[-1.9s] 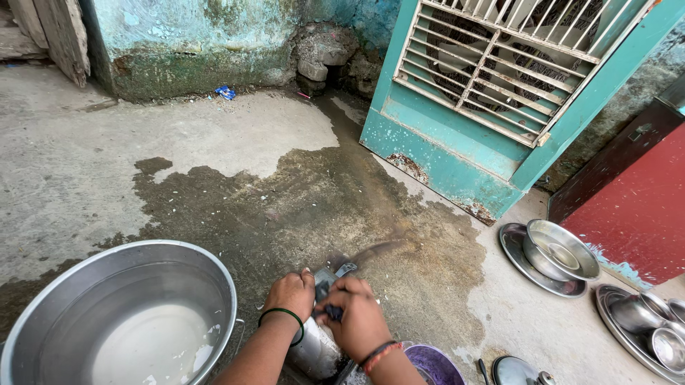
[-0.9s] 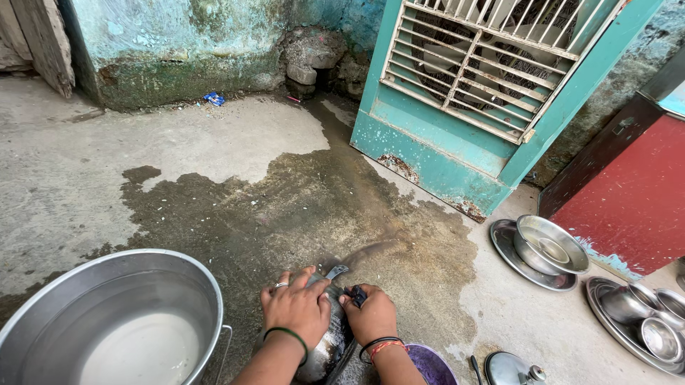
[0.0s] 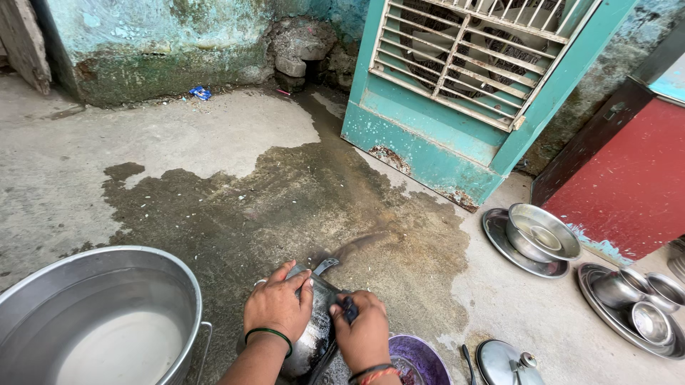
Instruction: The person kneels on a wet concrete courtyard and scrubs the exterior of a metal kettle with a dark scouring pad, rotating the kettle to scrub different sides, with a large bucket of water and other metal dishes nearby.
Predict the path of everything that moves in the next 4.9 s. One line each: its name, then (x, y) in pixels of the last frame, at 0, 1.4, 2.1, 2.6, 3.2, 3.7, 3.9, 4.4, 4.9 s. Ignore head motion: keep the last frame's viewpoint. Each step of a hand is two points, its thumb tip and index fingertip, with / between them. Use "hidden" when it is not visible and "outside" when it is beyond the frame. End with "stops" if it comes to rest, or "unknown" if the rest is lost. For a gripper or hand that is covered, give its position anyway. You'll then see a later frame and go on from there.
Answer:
dark scouring pad: (348, 308) (370, 310) (374, 336) (359, 296) (348, 311) (343, 323) (338, 322) stops
right hand: (334, 310)/(341, 302) (351, 306)/(356, 308) (394, 325)/(385, 316) (343, 296)/(352, 294) (335, 306)/(344, 300) (332, 315)/(340, 309) (327, 315)/(335, 307) stops

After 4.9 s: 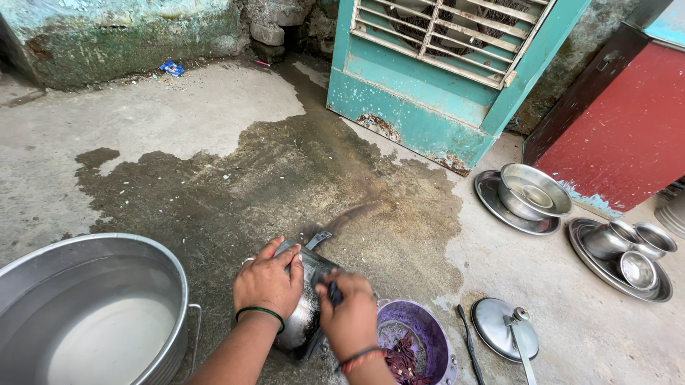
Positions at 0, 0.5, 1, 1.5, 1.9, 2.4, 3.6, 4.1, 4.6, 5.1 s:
dark scouring pad: (331, 289) (332, 284) (319, 287) (313, 284) (309, 292) (315, 292) (316, 275) (321, 269) (325, 269) (329, 270)
left hand: (297, 259)/(297, 249) (292, 254)/(292, 246) (288, 247)/(271, 254) (283, 244)/(270, 255) (284, 244)/(272, 255) (285, 242)/(272, 260) stops
right hand: (319, 284)/(328, 279) (321, 286)/(330, 277) (312, 291)/(317, 280) (306, 289)/(312, 276) (303, 299)/(306, 289) (308, 297)/(312, 285) (307, 283)/(310, 278) (312, 276)/(319, 270) stops

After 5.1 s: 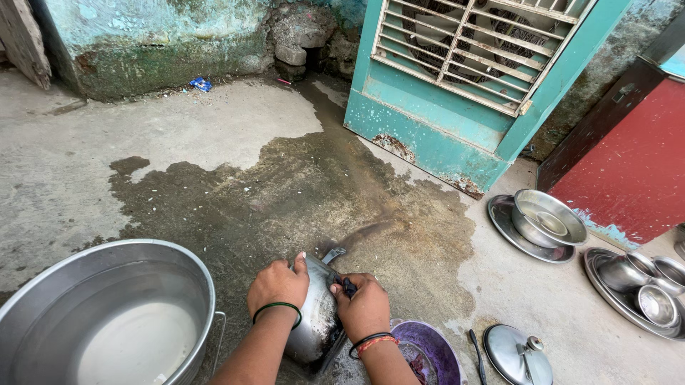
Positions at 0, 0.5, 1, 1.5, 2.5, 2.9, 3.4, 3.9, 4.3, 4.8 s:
metal kettle-like pot: (318, 310) (320, 312) (319, 311) (315, 312) (309, 317) (307, 310) (313, 295) (309, 304) (314, 307) (323, 317)
dark scouring pad: (347, 287) (344, 285) (345, 287) (324, 317) (324, 301) (319, 325) (309, 323) (311, 326) (319, 332) (357, 288)
left hand: (301, 256)/(290, 279) (302, 258)/(290, 278) (311, 266)/(290, 270) stops
right hand: (334, 289)/(340, 282) (331, 291)/(339, 285) (333, 290)/(340, 286) (322, 317)/(323, 304) (320, 309)/(319, 294) (319, 330)/(312, 314) (313, 325)/(303, 314) (320, 332)/(307, 321) (328, 342)/(313, 329) (342, 291)/(348, 286)

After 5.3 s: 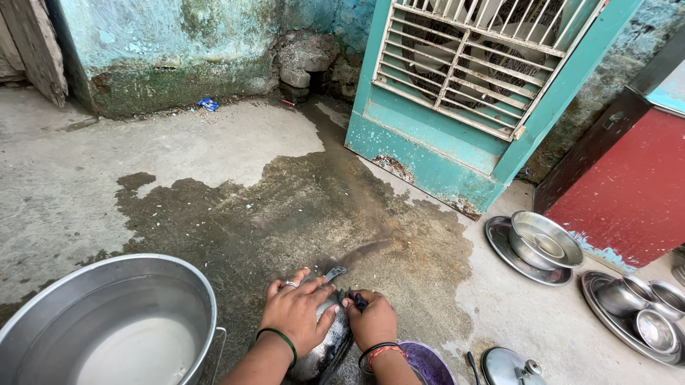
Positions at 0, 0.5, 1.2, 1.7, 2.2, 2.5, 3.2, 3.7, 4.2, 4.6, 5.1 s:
metal kettle-like pot: (331, 334) (333, 325) (314, 332) (298, 352) (316, 328) (313, 330) (319, 329) (310, 343) (308, 339) (308, 339) (316, 340)
dark scouring pad: (356, 301) (332, 366) (359, 322) (349, 327) (338, 332) (326, 347) (318, 360) (334, 328) stops
left hand: (333, 308)/(329, 290) (326, 298)/(327, 291) (290, 245)/(308, 254) (295, 255)/(348, 269) (324, 340)/(328, 287) (276, 378)/(330, 291) (279, 370)/(329, 287) (300, 321)/(322, 281) (268, 286)/(268, 267) (273, 368)/(329, 293) (276, 375)/(332, 293)
right hand: (345, 301)/(354, 297) (321, 357)/(326, 344) (344, 324)/(353, 317) (318, 350)/(308, 299) (334, 338)/(339, 318) (323, 355)/(324, 339) (321, 368)/(320, 351) (328, 332)/(334, 319) stops

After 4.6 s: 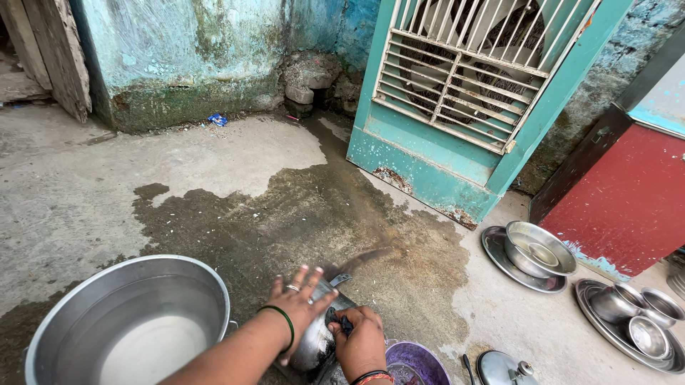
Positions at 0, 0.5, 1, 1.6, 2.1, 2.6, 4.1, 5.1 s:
metal kettle-like pot: (319, 334) (321, 331) (321, 331) (326, 321) (317, 328) (324, 318) (325, 322) (330, 318)
dark scouring pad: (339, 321) (340, 323) (340, 323) (308, 371) (331, 338) (325, 345) (319, 345) (315, 351)
right hand: (331, 327)/(337, 315) (331, 327)/(339, 314) (332, 327)/(338, 315) (308, 373)/(308, 360) (326, 337)/(331, 324) (323, 347)/(325, 332) (319, 355)/(318, 338) (320, 367)/(315, 349)

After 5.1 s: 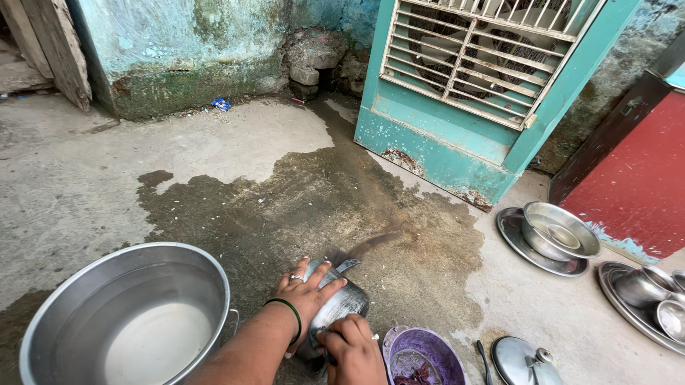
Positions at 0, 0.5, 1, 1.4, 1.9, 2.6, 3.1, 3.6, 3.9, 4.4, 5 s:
dark scouring pad: (320, 340) (325, 341) (328, 347) (347, 318) (343, 325) (345, 324) (359, 312) (363, 315) (356, 308) (359, 299) (361, 292)
right hand: (326, 356)/(320, 338) (330, 353)/(327, 335) (327, 354)/(329, 335) (342, 325)/(346, 313) (339, 335)/(340, 321) (341, 330)/(343, 318) (349, 314)/(355, 305) (351, 313)/(356, 304) (347, 308)/(352, 297) (351, 300)/(356, 293) (355, 297)/(360, 292)

